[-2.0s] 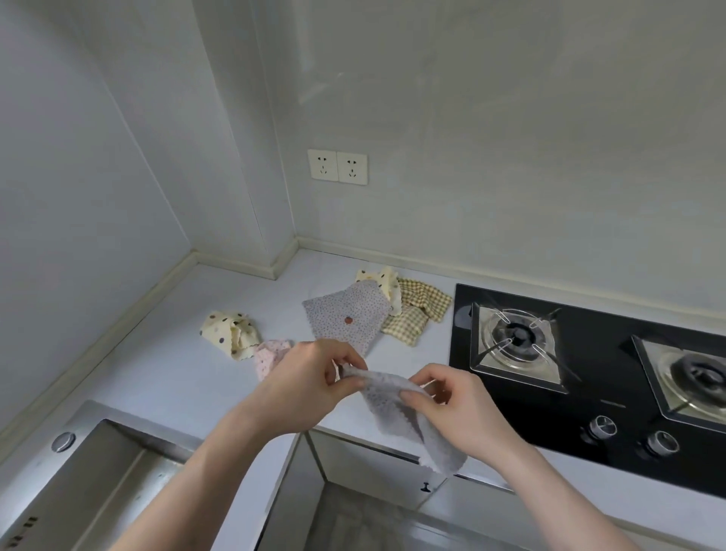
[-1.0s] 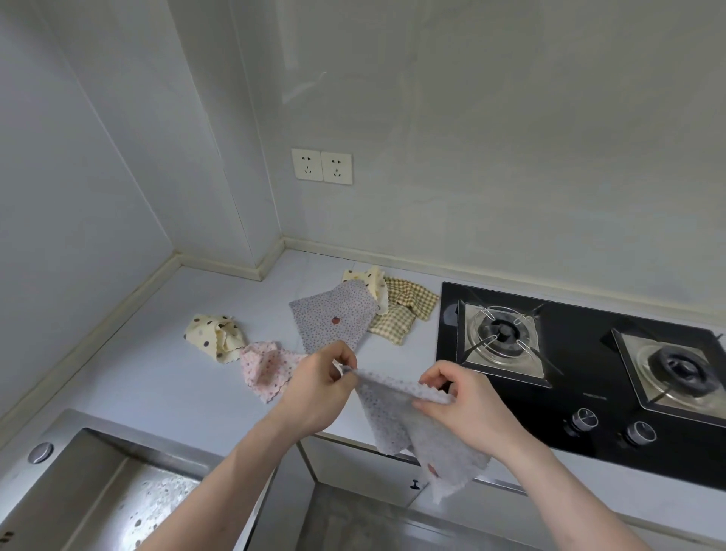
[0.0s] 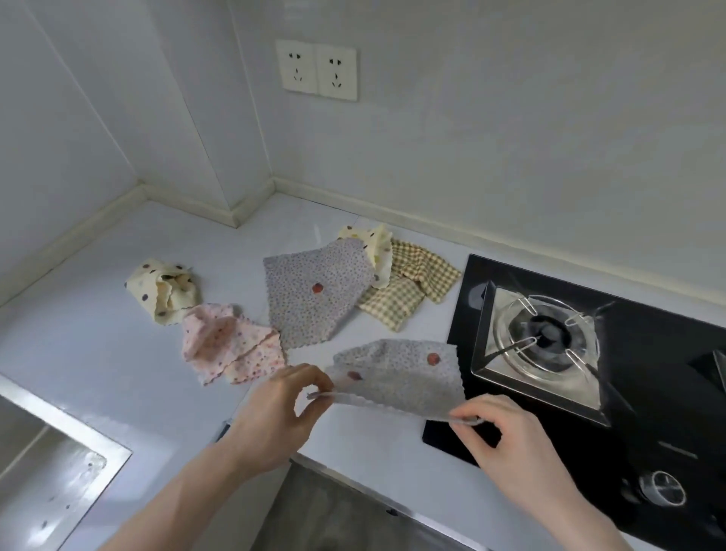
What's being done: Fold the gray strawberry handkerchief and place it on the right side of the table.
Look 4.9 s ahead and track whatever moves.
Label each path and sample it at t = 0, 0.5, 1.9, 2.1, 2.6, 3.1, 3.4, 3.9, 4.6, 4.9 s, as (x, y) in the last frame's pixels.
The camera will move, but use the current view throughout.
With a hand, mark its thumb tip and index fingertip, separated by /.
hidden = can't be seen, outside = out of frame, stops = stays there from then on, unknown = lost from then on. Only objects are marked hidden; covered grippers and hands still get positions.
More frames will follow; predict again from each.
gray strawberry handkerchief: (395, 381) (395, 414) (400, 400) (400, 398) (398, 397) (397, 402) (380, 401) (360, 401) (366, 387) (361, 396)
left hand: (330, 391)/(332, 390) (344, 434)/(348, 424) (341, 368)/(332, 371) (343, 367)/(337, 359) (341, 370)/(336, 364) (333, 371)/(334, 351) (326, 371)/(332, 351) (314, 367)/(323, 355) (353, 378)/(342, 346) (354, 392)/(341, 378)
right hand: (451, 435)/(447, 428) (428, 456)/(425, 448) (457, 384)/(465, 369) (458, 380)/(467, 366) (451, 400)/(463, 399) (441, 388)/(455, 379) (399, 369)/(410, 353) (342, 376)/(351, 350) (374, 383)/(390, 349) (382, 385)/(379, 370)

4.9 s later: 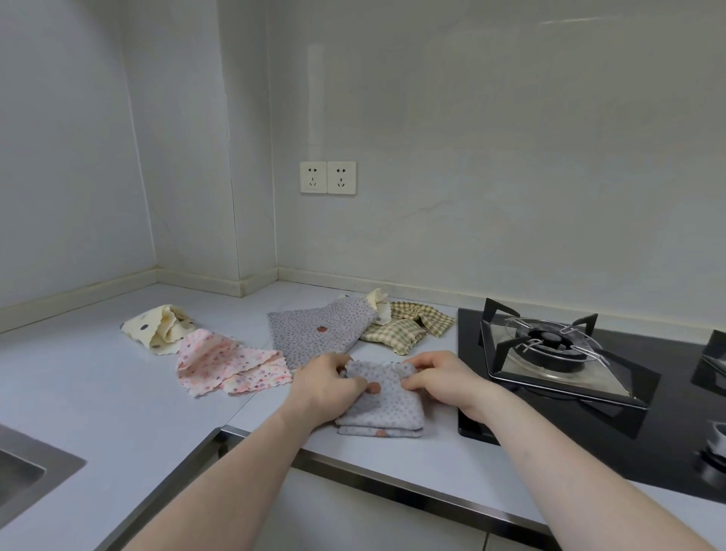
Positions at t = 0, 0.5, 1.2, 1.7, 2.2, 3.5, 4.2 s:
gray strawberry handkerchief: (381, 399) (380, 382) (377, 387) (377, 386) (378, 382) (655, 235) hidden
left hand: (375, 378)/(357, 381) (354, 373)/(349, 364) (345, 361)/(355, 381) (358, 372)/(353, 368) (358, 371)/(355, 359) (570, 228)/(560, 215) unknown
right hand: (403, 384)/(397, 370) (411, 367)/(409, 354) (407, 382)/(398, 393) (389, 386)/(405, 394) (391, 388)/(394, 372) outside/(696, 221) unknown

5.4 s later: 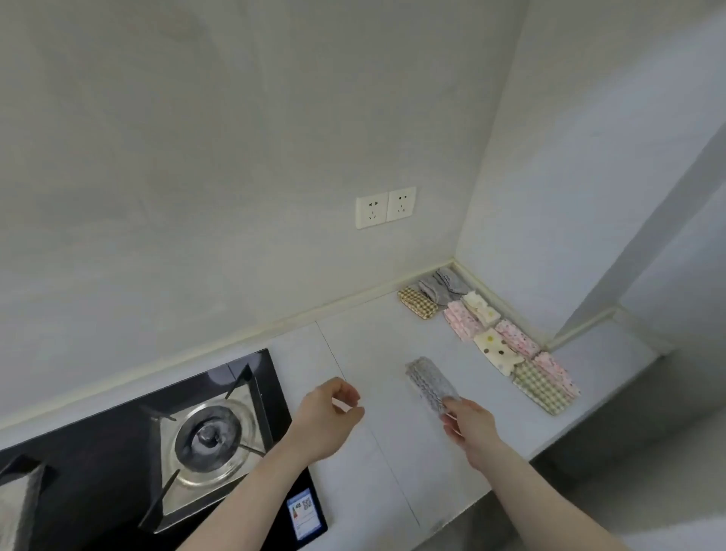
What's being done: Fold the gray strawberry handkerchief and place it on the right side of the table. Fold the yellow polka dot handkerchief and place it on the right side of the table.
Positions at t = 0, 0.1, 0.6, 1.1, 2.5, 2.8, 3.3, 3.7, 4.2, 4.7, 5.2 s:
gray strawberry handkerchief: (433, 385) (441, 374) (450, 323) (446, 326) hidden hidden hidden hidden hidden hidden hidden
left hand: (361, 403)/(359, 401) (363, 389)/(362, 384) (370, 362)/(368, 357) (357, 379)/(355, 372) unknown
right hand: (444, 400)/(446, 402) (450, 387)/(453, 390) (455, 344)/(460, 339) (457, 340)/(462, 341) outside outside outside unknown

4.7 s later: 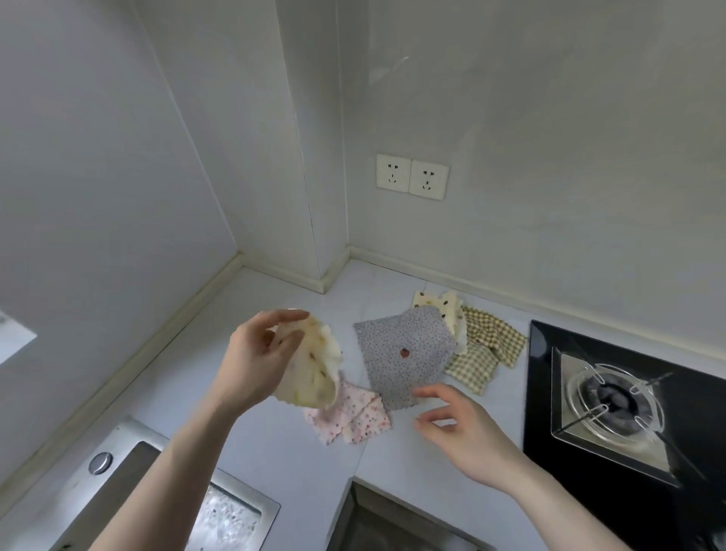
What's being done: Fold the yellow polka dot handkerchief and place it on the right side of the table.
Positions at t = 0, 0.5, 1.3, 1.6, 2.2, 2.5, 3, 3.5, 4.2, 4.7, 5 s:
yellow polka dot handkerchief: (306, 362) (406, 446) (442, 461) (447, 461) (475, 440) (457, 491) (460, 481) (455, 472) (448, 469) (454, 471) (476, 480)
left hand: (295, 330)/(308, 315) (424, 400)/(439, 383) (502, 424)/(464, 417) (481, 415)/(466, 413) (440, 455)/(433, 453) (422, 517)/(417, 517) (411, 445)/(421, 440) (410, 472)/(421, 450) (405, 432)/(406, 422) (419, 491)/(429, 462) (427, 493)/(439, 473)
right hand: (414, 417)/(410, 391) (439, 434)/(448, 385) (470, 464)/(482, 424) (512, 432)/(502, 430) (551, 495)/(546, 494) outside (529, 478)/(515, 469) (508, 491)/(513, 465) (503, 481)/(513, 479) (514, 486)/(519, 488) (529, 479)/(545, 464)

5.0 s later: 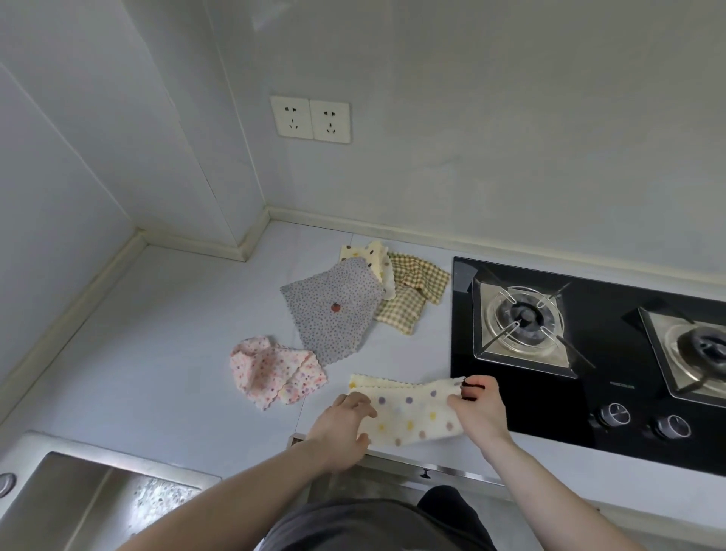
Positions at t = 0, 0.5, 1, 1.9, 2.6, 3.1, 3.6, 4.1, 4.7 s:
yellow polka dot handkerchief: (408, 410) (367, 417) (374, 409) (383, 420) (397, 426) (596, 469) outside outside outside
left hand: (363, 432)/(375, 411) (332, 422)/(344, 404) (363, 399)/(356, 363) (357, 424)/(366, 414) (377, 411)/(360, 404) (540, 440)/(534, 430) outside outside outside
right hand: (452, 398)/(466, 382) (365, 397)/(375, 371) (397, 397)/(414, 378) (402, 431)/(396, 425) (417, 437)/(430, 432) (581, 474)/(592, 441) outside outside outside

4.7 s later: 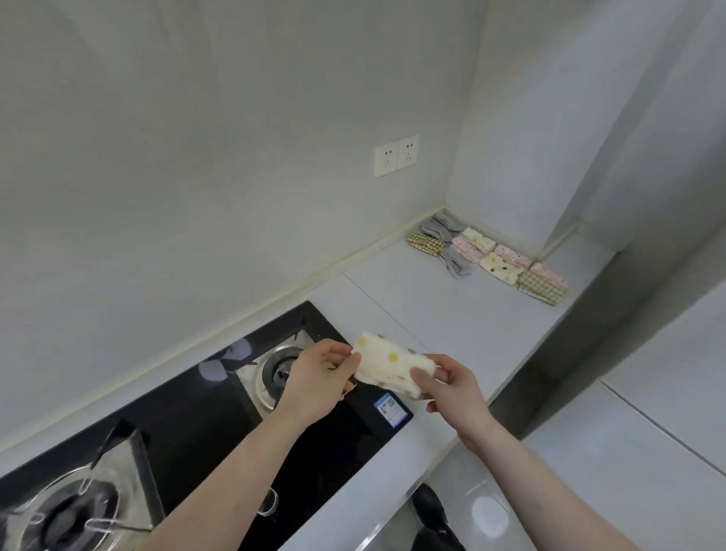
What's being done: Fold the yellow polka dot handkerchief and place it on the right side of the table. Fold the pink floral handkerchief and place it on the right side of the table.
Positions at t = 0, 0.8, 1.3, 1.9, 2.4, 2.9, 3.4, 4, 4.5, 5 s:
yellow polka dot handkerchief: (392, 366) (495, 273) (491, 273) (492, 264) (498, 261) hidden hidden hidden hidden hidden
left hand: (357, 353)/(353, 352) (433, 293)/(431, 291) (426, 294)/(425, 291) (427, 294)/(426, 291) (419, 309)/(417, 306) (312, 467)/(303, 454) outside outside outside outside
right hand: (415, 371)/(414, 363) (502, 291)/(505, 287) (483, 302)/(486, 286) (481, 292)/(484, 278) (459, 297)/(452, 280) (345, 399)/(322, 368) outside outside outside outside

